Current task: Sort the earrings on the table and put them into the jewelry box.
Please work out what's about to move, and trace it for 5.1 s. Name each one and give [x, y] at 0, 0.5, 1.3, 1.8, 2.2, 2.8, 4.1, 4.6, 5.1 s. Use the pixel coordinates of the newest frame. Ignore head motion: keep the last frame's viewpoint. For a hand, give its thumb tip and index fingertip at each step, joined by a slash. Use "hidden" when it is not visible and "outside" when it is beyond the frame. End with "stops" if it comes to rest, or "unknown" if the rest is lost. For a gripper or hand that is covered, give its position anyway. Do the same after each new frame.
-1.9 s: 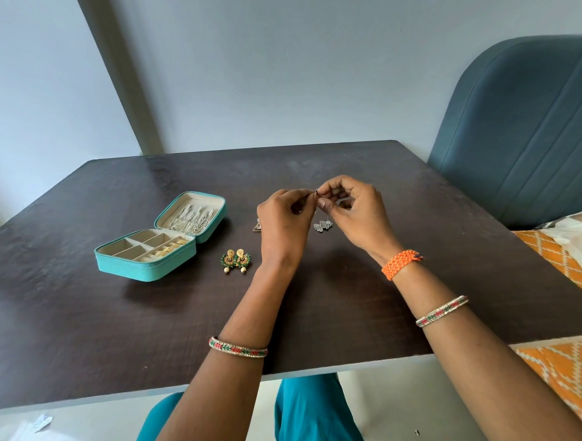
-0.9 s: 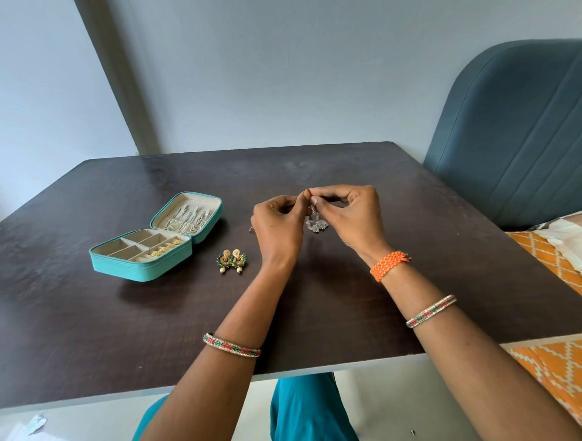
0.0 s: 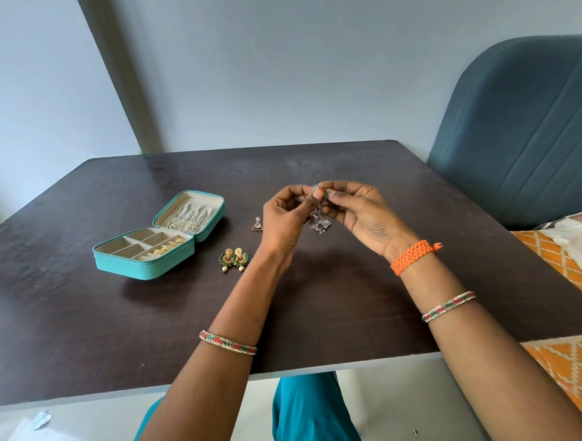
long silver tassel earring: [315, 207] [311, 225] [288, 285] [288, 274] [290, 278] stops
long silver tassel earring: [323, 208] [321, 223] [298, 282] [299, 269] stops
silver fan-shaped earring: [321, 225] [321, 225] [321, 225] [321, 225] [321, 225] [330, 221] [332, 206] [338, 208] [337, 210]
silver fan-shaped earring: hidden hidden [361, 225] [361, 225] [361, 225] [360, 226] [358, 225] [350, 221] [346, 198]
left hand: [318, 194]/[317, 194] [311, 208]/[312, 212] [285, 255]/[287, 264] [280, 247]/[281, 248] [302, 213]/[297, 214] [330, 210]/[325, 214] [329, 202]/[335, 206] [331, 200]/[337, 206] [334, 202]/[336, 208]
right hand: [328, 194]/[320, 188] [316, 210]/[312, 203] [292, 260]/[291, 257] [293, 252]/[289, 246] [379, 223]/[372, 220] [361, 212]/[360, 213] [352, 204]/[336, 210] [351, 221]/[347, 203] [347, 197]/[359, 182]

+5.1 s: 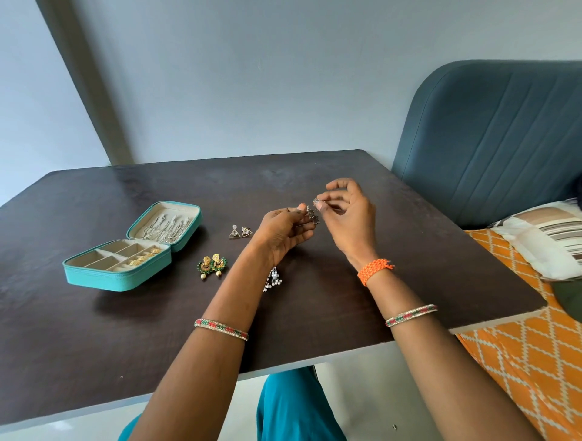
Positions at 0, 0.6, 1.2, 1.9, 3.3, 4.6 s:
silver fan-shaped earring: [310, 216] [303, 212] [297, 208] [301, 213] [302, 226] [291, 241]
silver fan-shaped earring: [317, 204] [309, 216] [305, 204] [308, 215] [309, 232] [307, 239]
left hand: [306, 207]/[308, 213] [301, 214]/[309, 212] [303, 214]/[311, 207] [305, 206]/[310, 210] [302, 212]/[299, 219] [297, 227]/[288, 229]
right hand: [319, 202]/[329, 188] [315, 204]/[318, 188] [312, 207]/[316, 191] [308, 211]/[306, 205] [308, 227]/[308, 209] [308, 229]/[305, 221]

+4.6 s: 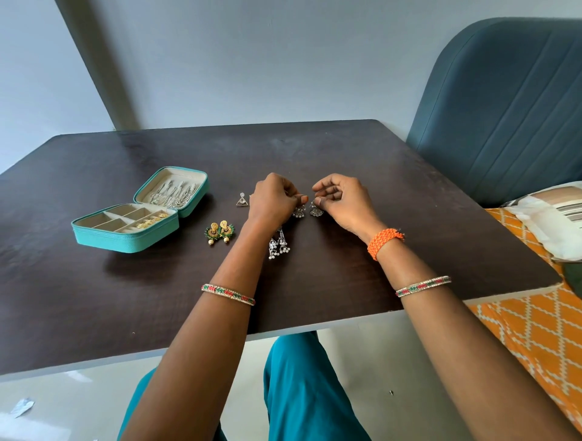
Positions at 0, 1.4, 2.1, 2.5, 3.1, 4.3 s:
green and gold earring: [213, 233] [213, 233] [217, 239] [212, 233] [203, 224] [195, 220]
green and gold earring: [226, 231] [226, 231] [224, 238] [219, 242] [211, 221] [206, 215]
left hand: [306, 196]/[297, 198] [202, 216]/[207, 219] [211, 224]/[206, 228] [202, 228]/[208, 224] [196, 217]/[201, 215] [187, 209]/[183, 210]
right hand: [318, 199]/[315, 191] [238, 210]/[232, 213] [221, 214]/[221, 221] [210, 226]/[228, 232] [216, 222]/[205, 212] [211, 209]/[204, 200]

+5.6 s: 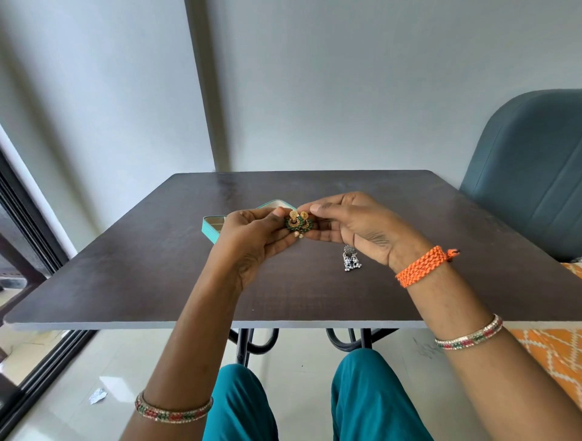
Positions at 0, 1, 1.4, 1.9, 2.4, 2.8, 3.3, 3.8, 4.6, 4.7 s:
green and gold earring: [294, 222] [289, 220] [292, 224] [298, 237] [240, 207] [218, 197] [224, 242] [223, 244] [218, 242] [260, 257]
green and gold earring: [306, 221] [305, 219] [307, 222] [308, 238] [302, 227] [262, 220] [255, 237] [257, 247] [223, 235] [221, 237]
left hand: [282, 209]/[295, 215] [286, 217]/[289, 210] [288, 219]/[292, 213] [297, 222]/[300, 219] [237, 203]/[238, 200] [224, 199]/[223, 196] [232, 239]/[230, 239] [231, 238]/[228, 241] [223, 242]/[222, 237] [214, 241]/[219, 239]
right hand: [311, 213]/[298, 215] [311, 218]/[303, 208] [312, 220]/[305, 208] [305, 228]/[299, 218] [303, 221]/[295, 218] [267, 218]/[261, 216] [258, 235]/[252, 233] [259, 248]/[256, 242] [227, 234]/[224, 229] [225, 236]/[223, 231]

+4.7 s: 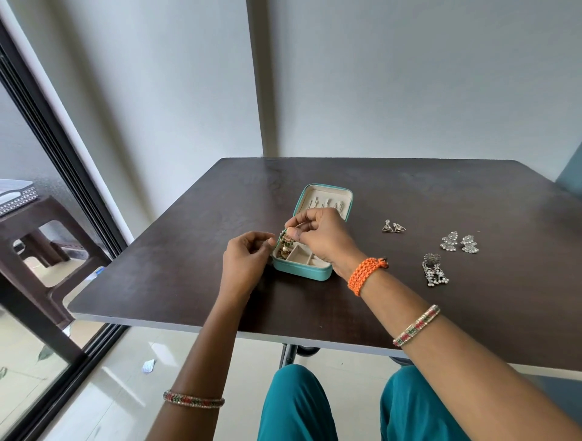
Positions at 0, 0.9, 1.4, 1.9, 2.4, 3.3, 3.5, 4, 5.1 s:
turquoise jewelry box: [310, 244] [318, 239] [340, 252] stops
green and gold earring: [287, 239] [341, 268] stops
small triangular earring: [387, 226] [387, 226] [387, 226] [387, 226] [385, 227] [416, 192] [420, 192] [411, 201] [390, 207]
small triangular earring: [398, 227] [398, 227] [398, 227] [398, 227] [397, 226] [428, 196] [439, 195] [422, 195] [401, 200]
left hand: [272, 238]/[277, 236] [293, 259]/[293, 256] [317, 248]/[305, 244] [379, 191]/[376, 194] [383, 217]/[376, 213] [412, 182]/[410, 185] [412, 187]/[410, 186] [411, 192]/[413, 190] [384, 195]/[390, 195]
right hand: [285, 234]/[285, 230] [333, 240]/[332, 230] [361, 240]/[363, 230] [417, 212]/[411, 219] [396, 222]/[396, 224] [431, 192]/[427, 187] [436, 183]/[434, 176] [417, 193]/[420, 182] [403, 198]/[395, 188]

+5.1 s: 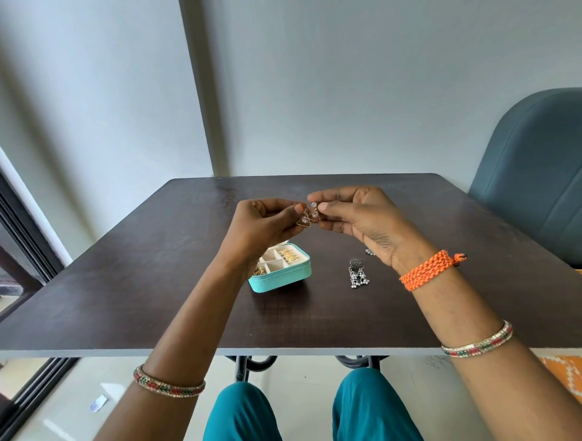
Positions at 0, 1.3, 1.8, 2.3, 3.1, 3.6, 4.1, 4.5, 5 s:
long silver tassel earring: [355, 274] [355, 274] [355, 274] [355, 274] [355, 274] [355, 274] [355, 276] [366, 226] [362, 180]
long silver tassel earring: [361, 273] [361, 273] [361, 273] [361, 273] [361, 273] [361, 273] [362, 274] [372, 224] [379, 179]
small triangular earring: [304, 219] [257, 265] [252, 264] [249, 266] [250, 269] [250, 269] [250, 269] [250, 269] hidden
small triangular earring: [314, 213] [262, 261] [259, 260] [253, 267] [257, 269] [257, 269] [257, 269] [257, 269] hidden
left hand: [298, 209]/[305, 209] [254, 259]/[253, 251] [245, 256]/[251, 253] [247, 255]/[239, 245] [241, 248]/[241, 245] [344, 239]/[344, 238] [351, 257]/[351, 257] [365, 216]/[363, 223] [354, 163]/[355, 167]
right hand: [315, 211]/[308, 202] [258, 255]/[253, 248] [258, 256]/[254, 248] [254, 265]/[246, 258] [263, 237]/[261, 239] [372, 252]/[368, 253] [359, 260]/[355, 260] [370, 217]/[369, 213] [384, 154]/[382, 154]

